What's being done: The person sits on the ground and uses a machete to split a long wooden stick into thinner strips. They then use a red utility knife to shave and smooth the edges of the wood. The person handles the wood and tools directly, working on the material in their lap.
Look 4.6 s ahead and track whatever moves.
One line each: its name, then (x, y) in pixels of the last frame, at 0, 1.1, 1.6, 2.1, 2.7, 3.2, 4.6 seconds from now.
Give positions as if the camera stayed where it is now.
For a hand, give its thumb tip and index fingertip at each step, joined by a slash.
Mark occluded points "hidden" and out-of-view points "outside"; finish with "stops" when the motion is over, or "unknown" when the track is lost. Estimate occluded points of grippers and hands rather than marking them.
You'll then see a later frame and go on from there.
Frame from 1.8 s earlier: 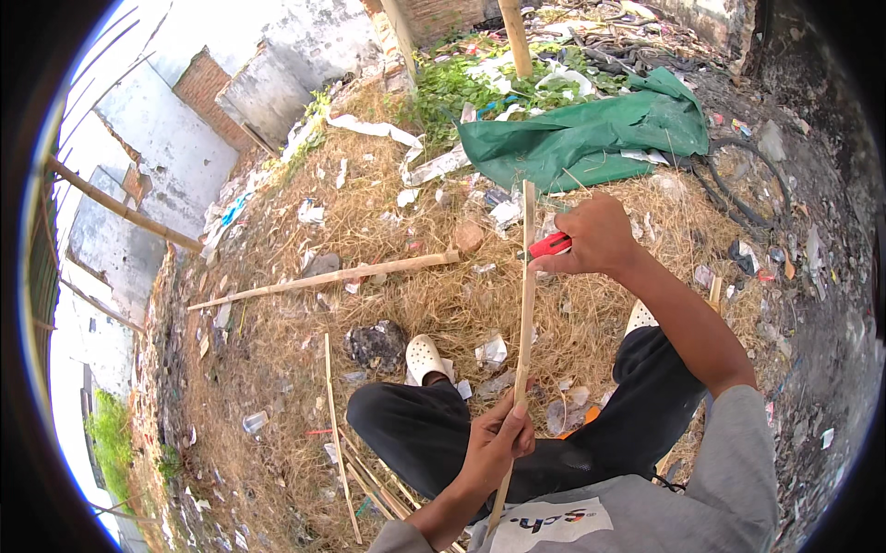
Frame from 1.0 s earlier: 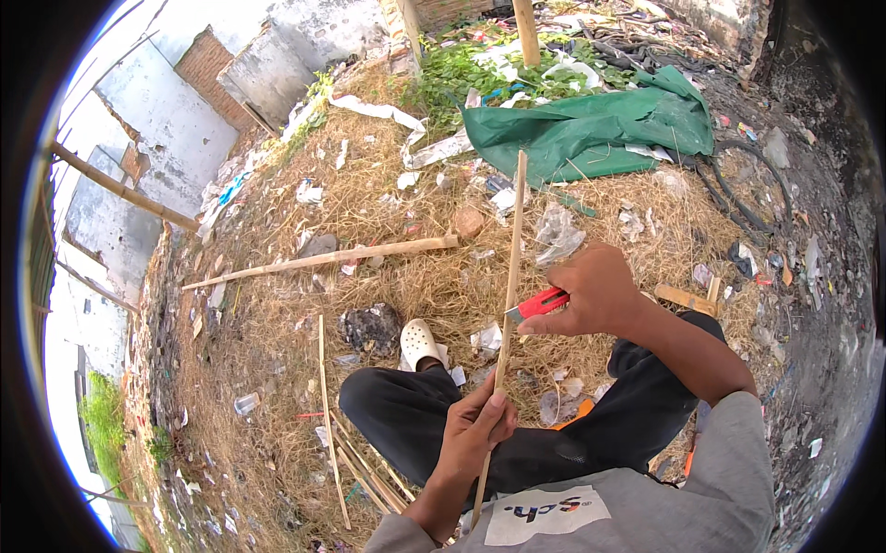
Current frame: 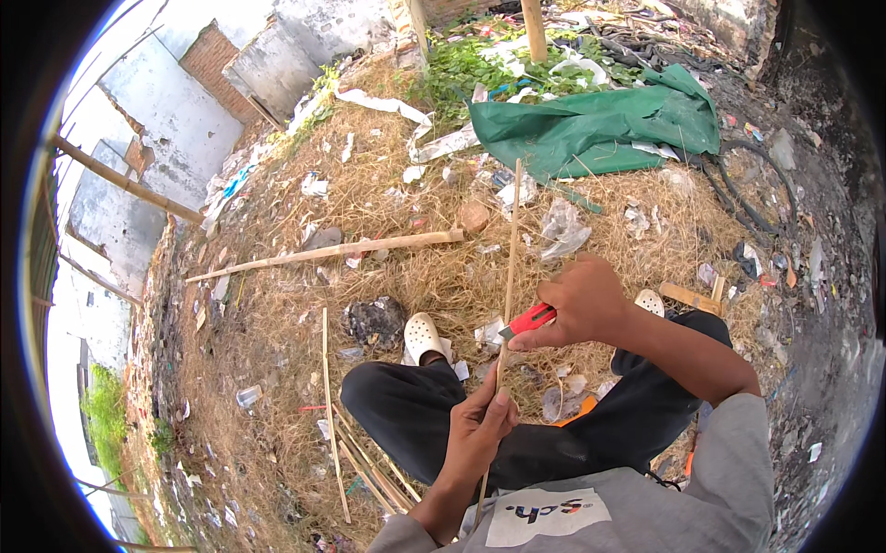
long bamboo strip: (504, 346) (494, 363) (502, 339) (503, 349) (526, 376) (495, 346) (497, 345)
red utility knife: (533, 319) (580, 226) (533, 317) (536, 285) (626, 164) (527, 323) (532, 330)
left hand: (506, 392)/(500, 361) (485, 404)/(505, 387) (490, 374)/(513, 374) (493, 385)/(514, 389) (504, 433)/(523, 437) (492, 389)/(509, 388) (485, 383)/(499, 397)
right hand: (521, 349)/(567, 311) (558, 239)/(595, 242) (520, 345)/(562, 303) (520, 310)/(565, 273) (595, 164)/(618, 183) (514, 343)/(562, 306) (521, 360)/(565, 316)

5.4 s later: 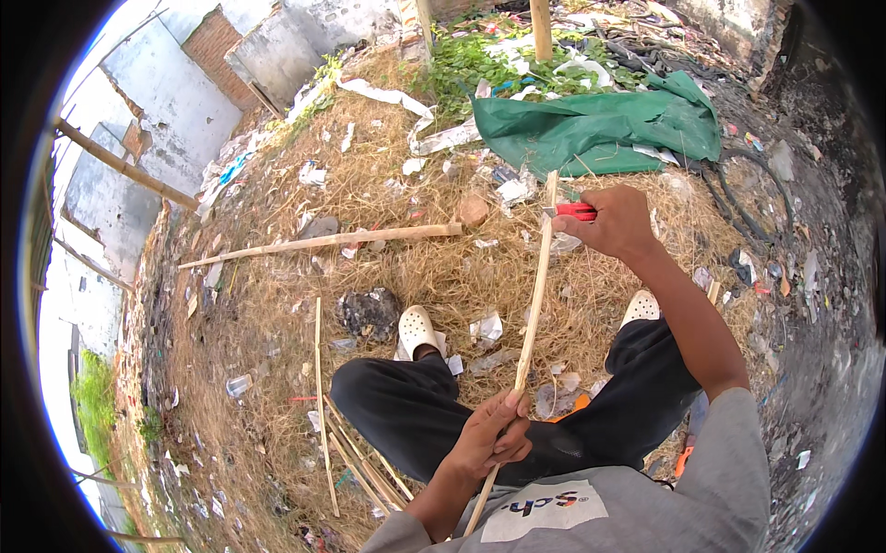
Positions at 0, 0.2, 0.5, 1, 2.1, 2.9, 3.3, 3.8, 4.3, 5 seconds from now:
long bamboo strip: (526, 357) (555, 371) (499, 344) (504, 336) (521, 365) (500, 335) (498, 336) (523, 362) (491, 342) (498, 340)
red utility knife: (576, 212) (618, 165) (543, 300) (536, 302) (602, 184) (540, 291) (539, 282) (586, 190) (539, 314) (533, 291)
left hand: (508, 390)/(521, 410) (519, 417)/(530, 437) (485, 378)/(501, 395) (490, 366)/(507, 384) (504, 404)/(518, 421) (493, 371)/(510, 385) (494, 378)/(507, 394) (517, 412)/(526, 425) (491, 385)/(507, 382) (495, 386)/(511, 386)
right hand: (550, 236)/(594, 227) (585, 166)/(614, 182) (530, 317)/(569, 291) (522, 326)/(568, 292) (572, 193)/(600, 206) (523, 320)/(568, 289) (521, 301)/(569, 269) (570, 177)/(607, 194) (525, 334)/(567, 306) (517, 319)/(559, 283)

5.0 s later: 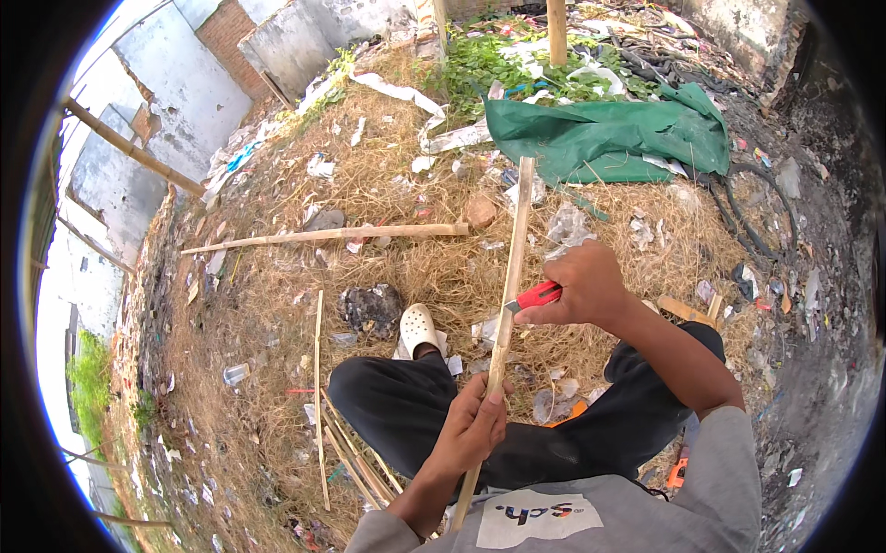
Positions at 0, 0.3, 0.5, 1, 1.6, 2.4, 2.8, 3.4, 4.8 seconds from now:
long bamboo strip: (501, 343) (510, 351) (516, 352) (524, 362) (493, 341) (486, 339) (497, 343) (513, 366) (531, 352)
red utility knife: (539, 296) (559, 245) (569, 235) (592, 202) (536, 322) (525, 304) (541, 270) (573, 206) (587, 231)
left hand: (496, 388)/(512, 389) (501, 399)/(517, 402) (505, 403)/(521, 407) (511, 418)/(525, 421) (491, 386)/(506, 379) (489, 380)/(503, 374) (495, 389)/(508, 384) (507, 417)/(520, 415) (509, 395)/(524, 412)
right hand: (521, 323)/(564, 290) (536, 275)/(583, 249) (546, 260)/(590, 235) (568, 220)/(609, 208) (519, 347)/(568, 318) (510, 335)/(557, 296) (521, 296)/(567, 267) (549, 220)/(587, 214) (551, 264)/(594, 254)

